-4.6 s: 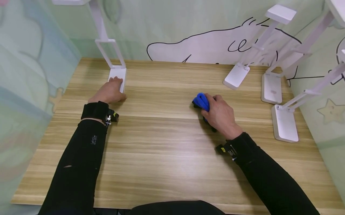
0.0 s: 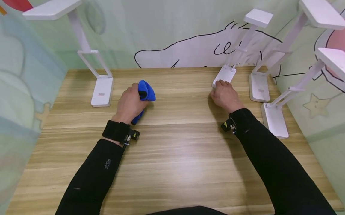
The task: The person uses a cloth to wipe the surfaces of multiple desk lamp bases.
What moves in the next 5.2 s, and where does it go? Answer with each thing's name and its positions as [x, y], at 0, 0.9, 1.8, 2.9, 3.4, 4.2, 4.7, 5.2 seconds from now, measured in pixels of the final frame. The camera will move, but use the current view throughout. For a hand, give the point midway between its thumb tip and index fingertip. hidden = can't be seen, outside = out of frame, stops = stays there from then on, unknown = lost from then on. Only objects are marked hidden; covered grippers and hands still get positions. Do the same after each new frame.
blue cloth with black trim: [144, 94] [141, 94] [141, 96] [150, 108] [161, 110] [192, 95] [174, 101] [173, 103]
white folding desk lamp: [241, 50] [217, 58] [188, 71] [180, 77] stops
left hand: [147, 95] [142, 95] [143, 96] [148, 94] [159, 104] [171, 115] [179, 119] [178, 120]
right hand: [219, 87] [203, 101] [186, 117] [175, 113] [168, 108] [196, 95] [178, 104] [178, 105]

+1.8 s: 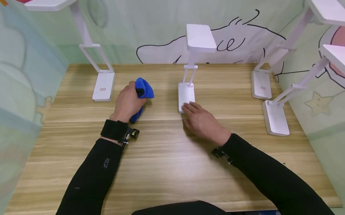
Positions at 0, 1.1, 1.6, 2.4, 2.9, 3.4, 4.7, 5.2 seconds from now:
blue cloth with black trim: [143, 91] [152, 104] [163, 106] [194, 92] [176, 97] [175, 99] [185, 106] [180, 98]
white folding desk lamp: [190, 67] [182, 73] stops
left hand: [145, 92] [149, 89] [161, 100] [173, 112] [180, 116] stops
right hand: [188, 114] [177, 109] [170, 105] [198, 91] [180, 100] [180, 101] [190, 107] [184, 100]

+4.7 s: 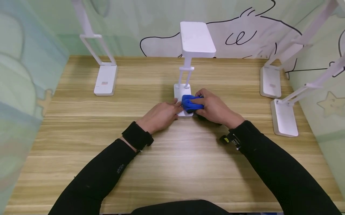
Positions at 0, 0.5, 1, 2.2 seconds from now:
blue cloth with black trim: [190, 103] [185, 95] [188, 100] hidden
right hand: [196, 105] [190, 97] [193, 102] unknown

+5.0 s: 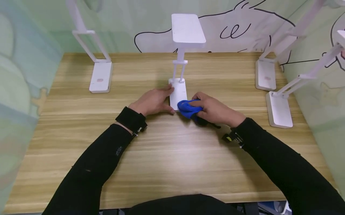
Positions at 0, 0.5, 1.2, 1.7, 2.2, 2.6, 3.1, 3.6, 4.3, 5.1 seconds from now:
blue cloth with black trim: [189, 109] [188, 82] [193, 118] [174, 114] [173, 111] [192, 109] [185, 103] [200, 96] [186, 101] [174, 91]
left hand: [179, 100] [178, 100] [178, 99] [177, 98] [178, 97] [178, 98] [177, 98] [176, 97] [182, 91] [176, 87]
right hand: [195, 105] [195, 84] [199, 119] [184, 115] [185, 112] [196, 108] [190, 100] [207, 91] [191, 86] [175, 106]

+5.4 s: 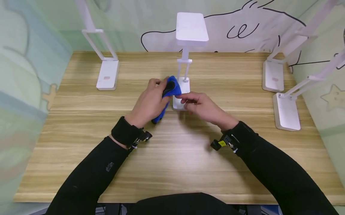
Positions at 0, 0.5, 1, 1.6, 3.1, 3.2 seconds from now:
blue cloth with black trim: [169, 91] [182, 90] [180, 95] [179, 107] [177, 74] hidden
left hand: [173, 86] [180, 86] [179, 94] [178, 104] [177, 70] unknown
right hand: [186, 101] [190, 92] stops

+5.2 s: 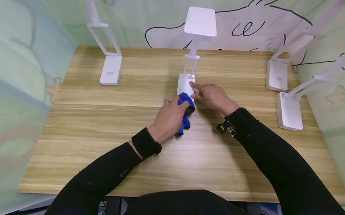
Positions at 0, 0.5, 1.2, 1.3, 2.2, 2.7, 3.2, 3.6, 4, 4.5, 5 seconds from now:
blue cloth with black trim: [185, 109] [184, 111] [191, 111] [191, 110] [181, 93] [180, 116] [173, 103] [169, 100] [178, 98] [186, 95] [203, 89]
left hand: [188, 109] [185, 112] [190, 112] [190, 112] [183, 92] [181, 114] [181, 94] [171, 86] [176, 85] [184, 90] [185, 94]
right hand: [194, 89] [195, 90] [195, 90] [195, 90] [194, 89] [194, 89] [193, 88] [196, 87] [191, 88] [188, 93] [207, 85]

